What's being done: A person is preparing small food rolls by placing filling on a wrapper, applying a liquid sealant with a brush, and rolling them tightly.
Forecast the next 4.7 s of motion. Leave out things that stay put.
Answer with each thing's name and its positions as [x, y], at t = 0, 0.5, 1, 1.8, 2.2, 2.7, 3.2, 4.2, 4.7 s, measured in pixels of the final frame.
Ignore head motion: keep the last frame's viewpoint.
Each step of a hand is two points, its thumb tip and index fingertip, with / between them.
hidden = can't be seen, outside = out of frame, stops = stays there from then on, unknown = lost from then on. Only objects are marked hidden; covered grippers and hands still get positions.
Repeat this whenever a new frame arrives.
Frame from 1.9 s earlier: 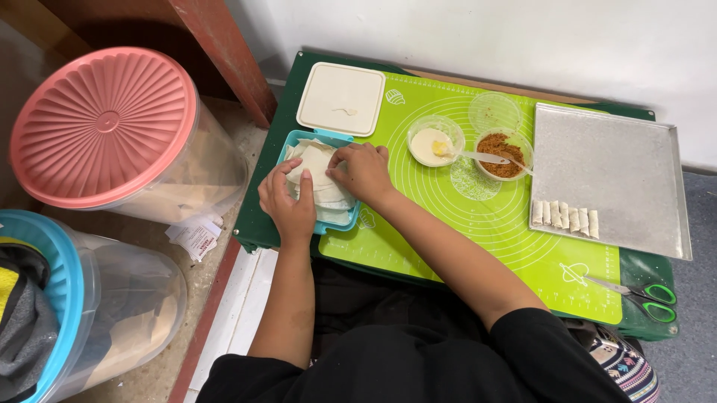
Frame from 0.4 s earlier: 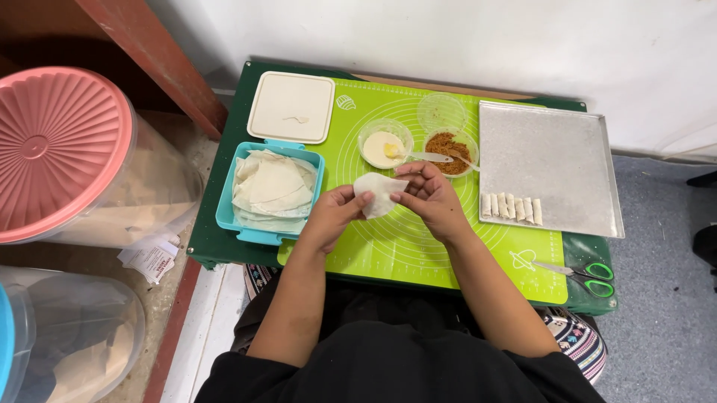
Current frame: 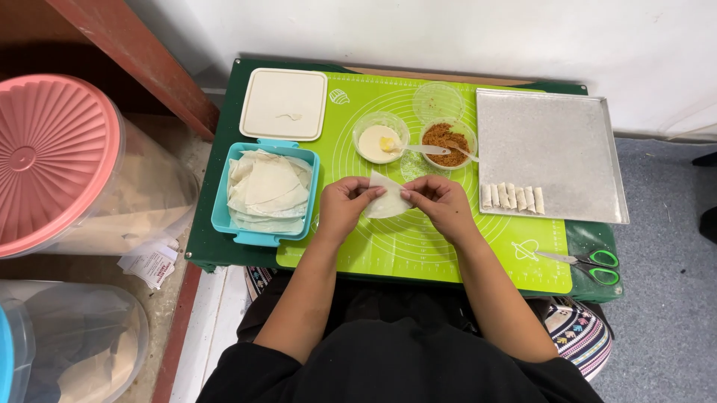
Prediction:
triangular pastry wrapper: [387, 198] [404, 204] [406, 204] [414, 207] stops
pastry brush with yellow bristles: [413, 148] [413, 148] [413, 148] [430, 149] [364, 124] [353, 144] stops
small clear plastic spoon: [464, 151] [464, 151] [464, 151] [464, 151] [464, 151] [464, 151] [468, 136] [469, 141] [467, 146]
left hand: [383, 189]/[377, 184] [392, 204]/[383, 177] [392, 208]/[386, 180] [423, 159]/[426, 144] [359, 111]/[359, 102] [377, 117]/[334, 88] [433, 162]/[428, 172] [429, 157]/[434, 170] [430, 156]/[436, 169]
right hand: [401, 195]/[404, 186] [420, 208]/[422, 206] [422, 212]/[425, 204] [450, 192]/[455, 194] [467, 187]/[472, 188] [478, 167]/[480, 154] [487, 143]/[488, 141] [490, 143]/[487, 148] [488, 147]/[484, 151]

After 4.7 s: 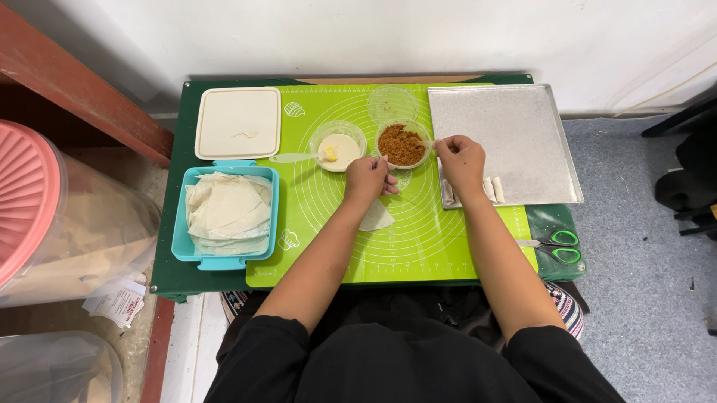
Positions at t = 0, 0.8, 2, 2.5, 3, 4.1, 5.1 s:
small clear plastic spoon: [426, 143] [436, 142] [385, 208] [386, 210] [384, 215] [380, 221] [377, 218]
left hand: [385, 159]/[393, 171] [359, 188]/[359, 195] [355, 230]/[349, 224] [354, 225]/[351, 225] [354, 221]/[349, 222] [351, 229]/[348, 227] [349, 229]/[345, 220]
right hand: [440, 144]/[438, 148] [450, 143]/[449, 147] [400, 206]/[400, 209] [400, 209]/[401, 210] [399, 215]/[400, 216] [399, 221]/[394, 221] [401, 226]/[394, 224]

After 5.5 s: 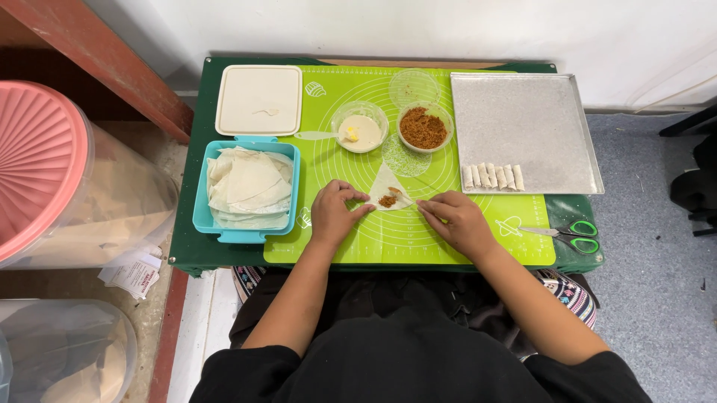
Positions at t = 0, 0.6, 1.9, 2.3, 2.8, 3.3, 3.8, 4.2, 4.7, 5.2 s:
right hand: [422, 211]/[419, 208] [419, 214]/[417, 211] [413, 211]/[413, 210] [414, 212]/[415, 210] [421, 209]/[422, 206] [415, 205]/[410, 205] [438, 198]/[429, 199] stops

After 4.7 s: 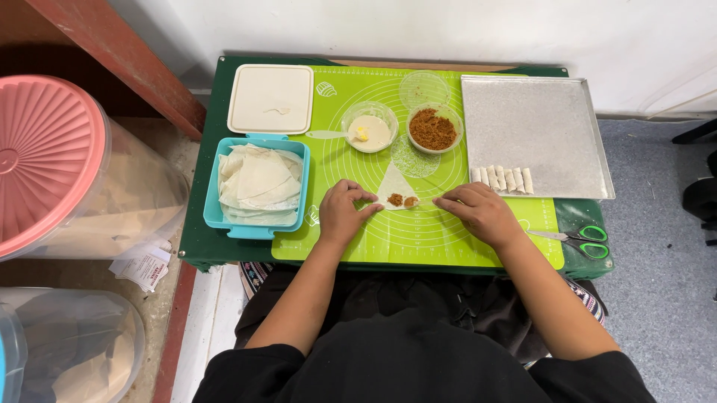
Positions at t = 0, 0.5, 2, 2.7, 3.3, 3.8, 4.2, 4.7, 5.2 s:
pastry brush with yellow bristles: [338, 134] [338, 134] [338, 134] [338, 134] [338, 134] [338, 134] [372, 110] [412, 127] [417, 136]
small clear plastic spoon: [423, 201] [417, 202] [416, 194] [427, 183] [447, 141] stops
left hand: [376, 207]/[372, 200] [376, 207]/[374, 200] [378, 204]/[372, 200] [377, 202]/[373, 200] [370, 189]/[366, 191] [348, 177]/[345, 165] [346, 158]/[339, 154] [351, 141]/[342, 134] [350, 140]/[341, 131]
right hand: [450, 202]/[440, 203] [445, 202]/[435, 203] [432, 200]/[429, 198] [442, 197]/[440, 194] [457, 154]/[456, 141] [344, 144]/[341, 119] [365, 108]/[368, 108] [425, 117]/[423, 121] [427, 130]/[425, 135]

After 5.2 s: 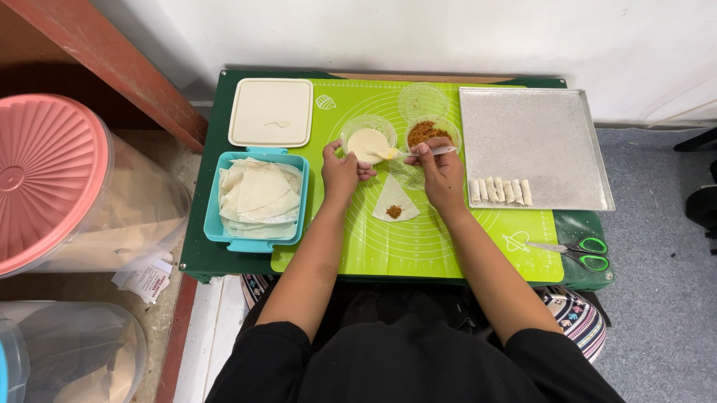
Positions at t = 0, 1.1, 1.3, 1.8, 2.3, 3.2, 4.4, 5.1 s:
pastry brush with yellow bristles: [414, 152] [422, 135] [422, 135] [430, 135] [433, 149] [430, 174] stops
left hand: [349, 154]/[341, 144] [349, 155]/[340, 145] [350, 156]/[340, 146] [351, 159]/[341, 155] [369, 188]/[375, 182] [383, 201]/[386, 191] stops
right hand: [424, 146]/[424, 151] [435, 126]/[435, 130] [440, 123]/[438, 132] [455, 127]/[453, 138] [460, 143]/[458, 153] [448, 166]/[448, 172] stops

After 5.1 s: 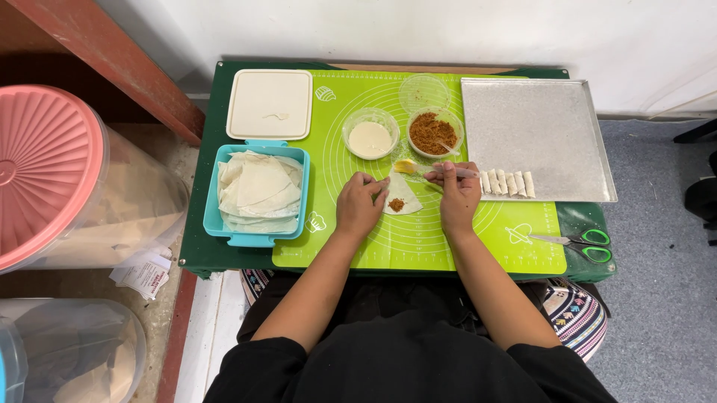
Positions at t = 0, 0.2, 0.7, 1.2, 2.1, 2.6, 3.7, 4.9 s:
pastry brush with yellow bristles: [434, 169] [439, 168] [433, 173] [442, 169] [431, 178] [433, 175] [408, 152] [400, 109]
left hand: [385, 193]/[387, 183] [385, 193]/[387, 181] [385, 194]/[384, 183] [385, 194]/[385, 184] [385, 194]/[385, 184] [385, 194]/[385, 185] [378, 180]/[377, 174] [376, 210]/[367, 204]
right hand: [452, 162]/[449, 168] [457, 161]/[455, 168] [448, 164]/[448, 169] [460, 165]/[457, 170] [445, 178]/[442, 178] [446, 178]/[438, 179] [419, 161]/[430, 147] [425, 202]/[429, 202]

